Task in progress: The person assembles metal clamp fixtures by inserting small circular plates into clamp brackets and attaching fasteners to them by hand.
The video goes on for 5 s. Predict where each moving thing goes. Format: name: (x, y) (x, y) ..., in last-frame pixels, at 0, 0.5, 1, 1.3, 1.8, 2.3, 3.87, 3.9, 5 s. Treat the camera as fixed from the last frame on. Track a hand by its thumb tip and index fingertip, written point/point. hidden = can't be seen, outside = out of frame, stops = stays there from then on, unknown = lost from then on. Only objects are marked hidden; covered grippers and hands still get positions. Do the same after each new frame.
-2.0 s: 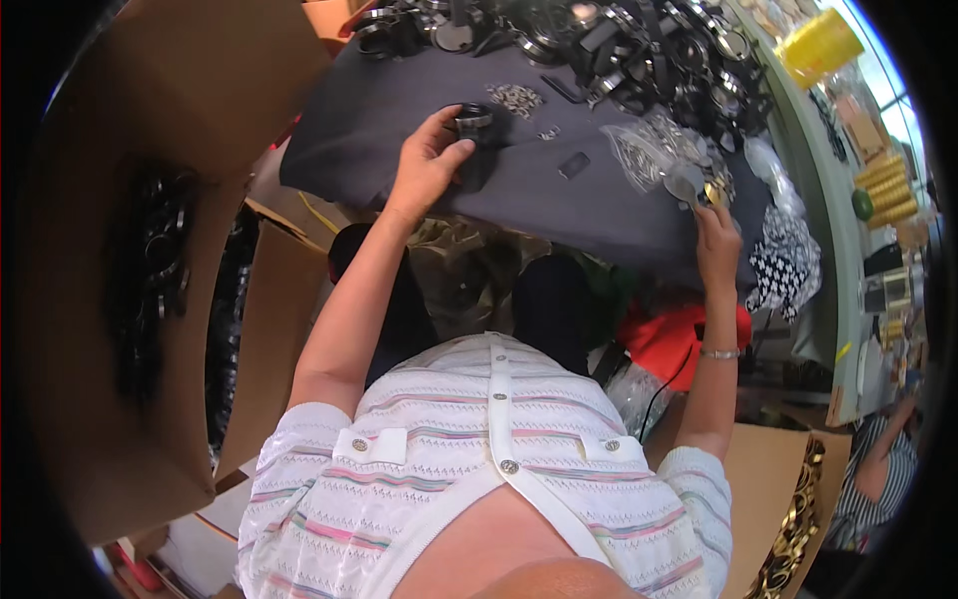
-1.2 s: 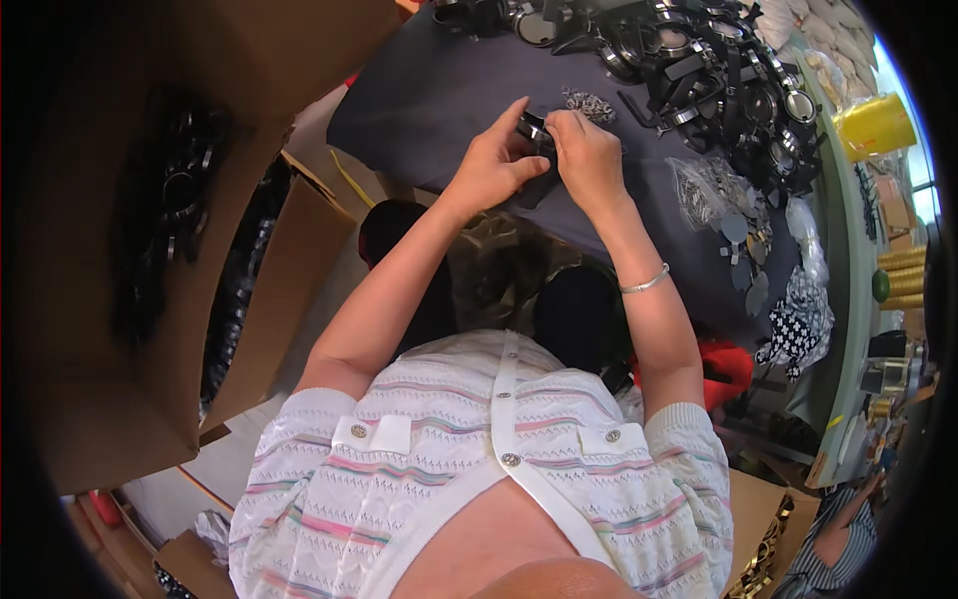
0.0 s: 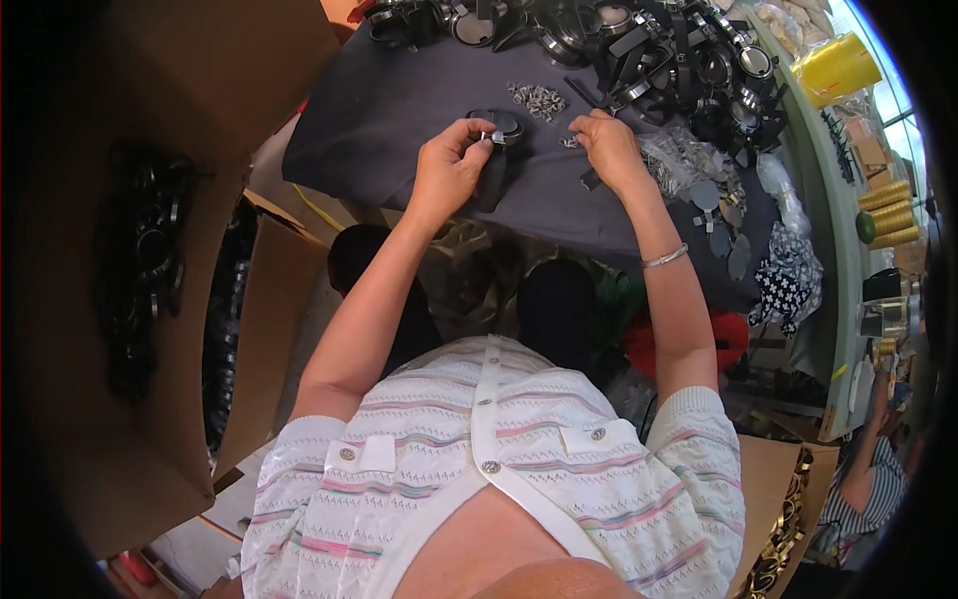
small metal spring: (570, 142) (575, 126) (528, 146) (500, 145) (489, 140) (487, 139) hidden hidden hidden
right hand: (580, 135)/(574, 128) (582, 123)/(579, 118) (531, 140)/(530, 136) (508, 141)/(514, 139) (495, 141)/(502, 142) (494, 143)/(499, 142) (654, 178)/(655, 170) (656, 179)/(656, 170) (503, 146)/(500, 135)

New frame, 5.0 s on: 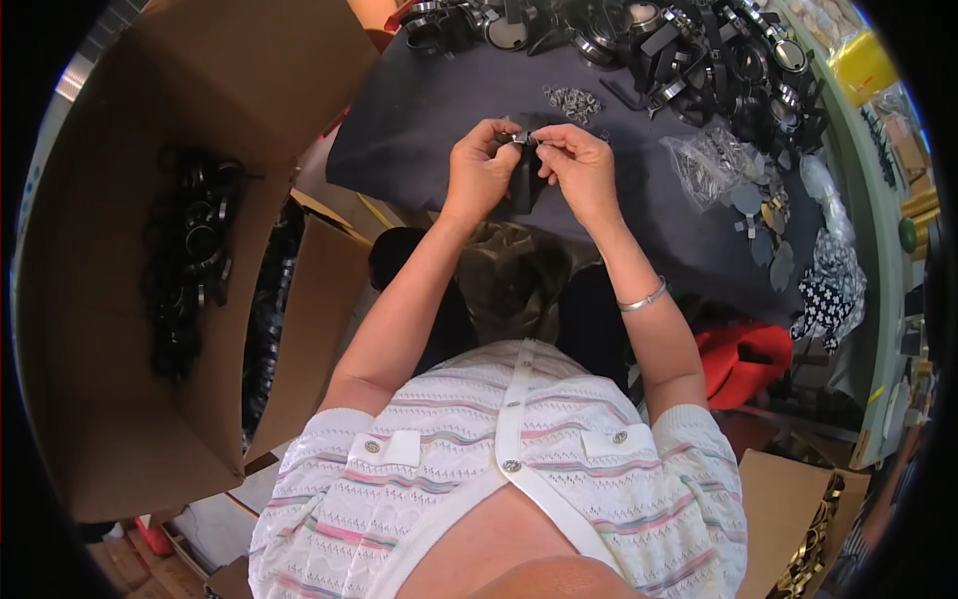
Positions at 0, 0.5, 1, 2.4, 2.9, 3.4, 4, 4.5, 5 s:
black and silver clamp ring with handle: (524, 135) (524, 133) (518, 125) (514, 146) (506, 144) (477, 166) (518, 51) hidden hidden
round metal plate with tab: (525, 123) (528, 124) (517, 116) (516, 139) (508, 137) (514, 97) (523, 43) hidden hidden
small flat black tool: hidden hidden hidden (631, 178) (536, 149) (497, 160) (630, 169) hidden hidden
left hand: (514, 145)/(518, 134) (515, 145)/(518, 134) (516, 137)/(518, 131) (487, 148)/(485, 148) (481, 145)/(478, 150) (486, 177)/(474, 162) (479, 54)/(478, 58) outside (211, 257)/(201, 252)
right hand: (539, 150)/(536, 138) (537, 150)/(537, 145) (533, 131)/(535, 123) (636, 191)/(633, 172) (531, 164)/(523, 146) (494, 162)/(492, 148) (623, 169)/(627, 161) (626, 173)/(630, 169) (636, 159)/(632, 147)

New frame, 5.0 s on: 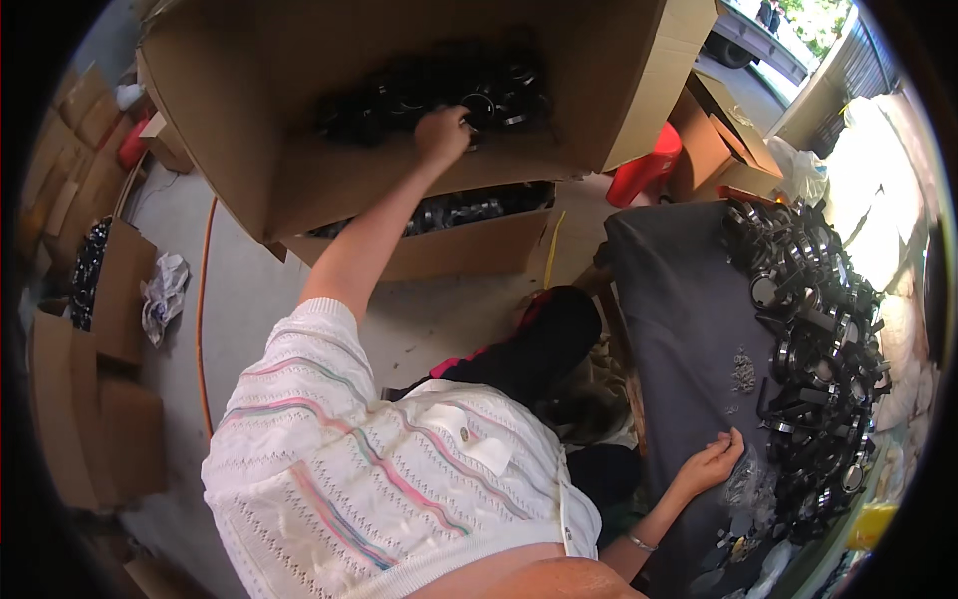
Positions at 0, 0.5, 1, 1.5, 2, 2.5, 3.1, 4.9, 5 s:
black and silver clamp ring with handle: (476, 112) (482, 106) (699, 303) (704, 335) (703, 337) stops
round metal plate with tab: hidden hidden hidden (710, 577) (710, 577) (709, 576) (759, 540) (718, 337) (717, 337)
left hand: (471, 126)/(468, 113) (471, 108)/(467, 108) (687, 306)/(690, 296) (691, 342)/(704, 320) (690, 345)/(705, 320) (692, 344)/(708, 320) (688, 342)/(704, 317) (684, 363)/(706, 332) (683, 362)/(705, 333)
right hand: (727, 434)/(733, 426) (724, 438)/(726, 430) (651, 338)/(661, 348) (712, 451)/(713, 455) (737, 575)/(738, 575) (720, 562)/(715, 567) (770, 533)/(770, 533) (707, 354)/(713, 352) (706, 354)/(712, 351)

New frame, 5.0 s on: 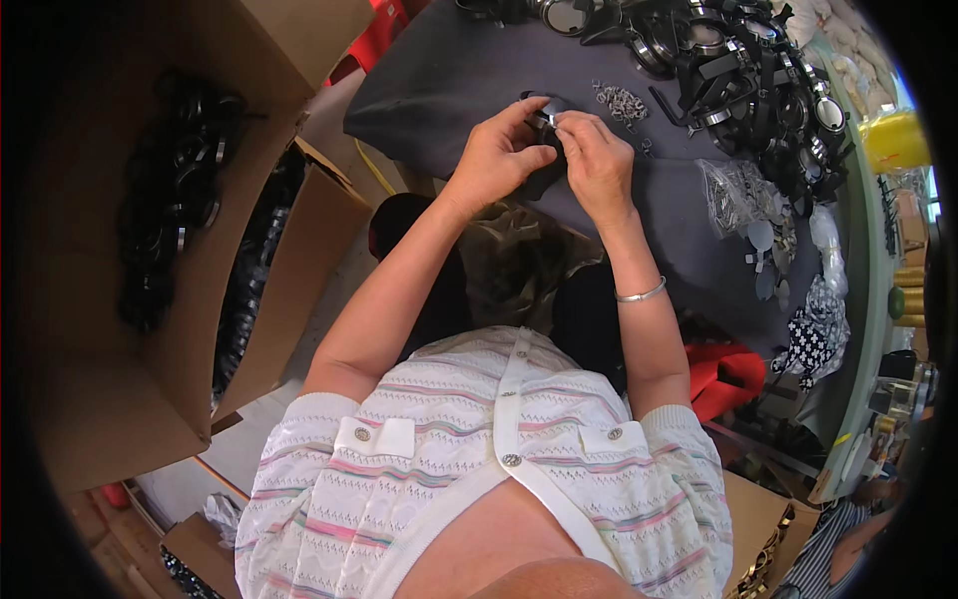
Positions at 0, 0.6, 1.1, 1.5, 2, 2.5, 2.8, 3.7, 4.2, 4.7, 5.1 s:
small metal spring: hidden hidden (648, 140) (656, 148) (665, 139) (631, 146) (621, 143) (595, 141) (553, 125) (546, 123) hidden
left hand: (552, 155)/(546, 107) (536, 127)/(542, 116) (541, 128)/(547, 117) (549, 127)/(552, 116) (549, 126)/(551, 113) (550, 122)/(553, 111) (547, 126)/(551, 114) (538, 123)/(545, 114) (538, 122)/(545, 114) (538, 127)/(540, 114) (530, 123)/(536, 112)
right hand: (566, 127)/(567, 120) (613, 122)/(617, 114) (652, 144)/(657, 139) (660, 141)/(661, 134) (664, 137)/(665, 128) (633, 143)/(636, 137) (625, 143)/(628, 141) (603, 138)/(603, 139) (562, 126)/(567, 122) (555, 128)/(557, 123) (624, 150)/(628, 149)

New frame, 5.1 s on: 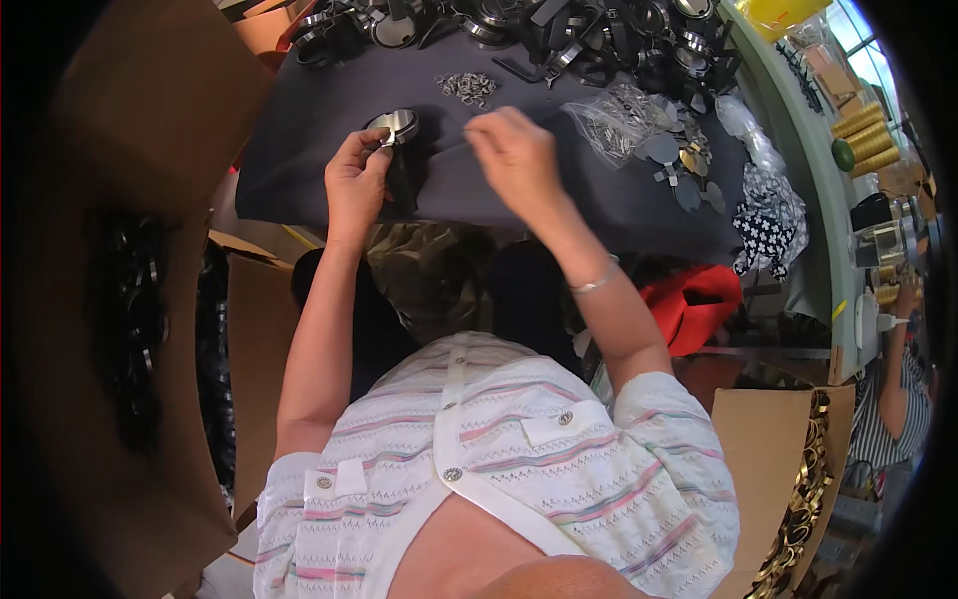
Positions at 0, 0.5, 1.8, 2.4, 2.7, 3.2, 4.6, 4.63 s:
left hand: (388, 146)/(391, 133) (388, 144)/(392, 132) (392, 145)/(395, 133) (390, 147)/(395, 134) (391, 150)/(396, 137) (404, 154)/(408, 143) (381, 142)/(374, 150) (381, 141)/(375, 150)
right hand: (480, 132)/(483, 129) (600, 135)/(598, 135) (416, 137)/(417, 140) (415, 137)/(416, 148) (415, 134)/(419, 144) (421, 151)/(435, 137) (427, 127)/(428, 113) (434, 123)/(431, 112)

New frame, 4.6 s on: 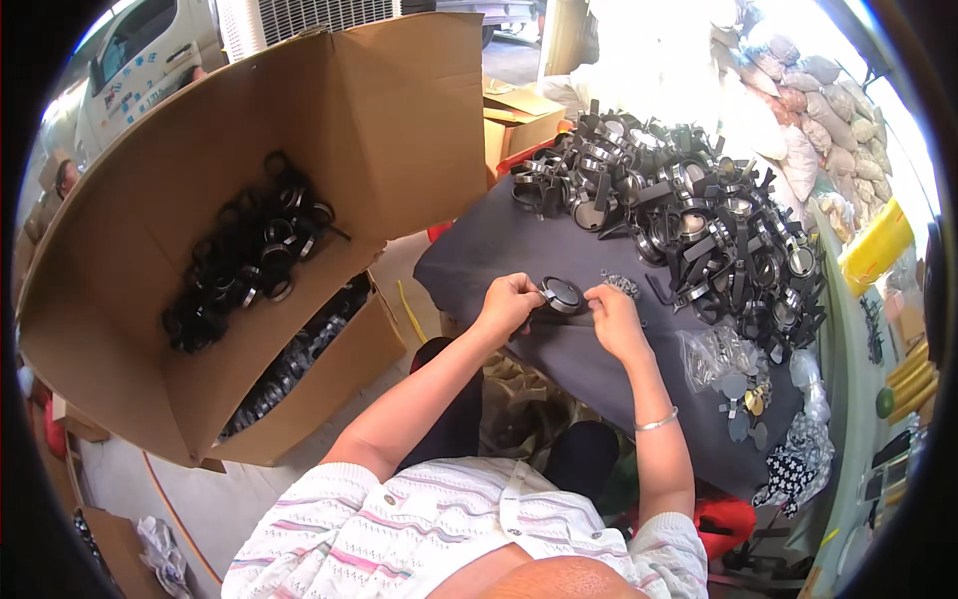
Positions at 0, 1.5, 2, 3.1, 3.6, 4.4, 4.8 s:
small flat black tool: hidden (554, 311) (559, 299) (630, 362) (632, 358) (634, 351) (644, 352)
black and silver clamp ring with handle: (561, 297) (542, 309) (542, 305) (638, 137) hidden hidden hidden
round metal plate with tab: (563, 291) hidden hidden (641, 135) hidden hidden hidden
left hand: (543, 297)/(536, 300) (543, 323)/(537, 309) (543, 311)/(538, 300) (630, 126)/(625, 119) (376, 229)/(365, 216) (278, 285)/(269, 291) (268, 292)/(261, 298)
right hand: (584, 305)/(586, 295) (553, 316)/(560, 304) (553, 305)/(560, 293) (628, 357)/(638, 358) (617, 347)/(629, 349) (625, 348)/(632, 344) (642, 349)/(644, 348)

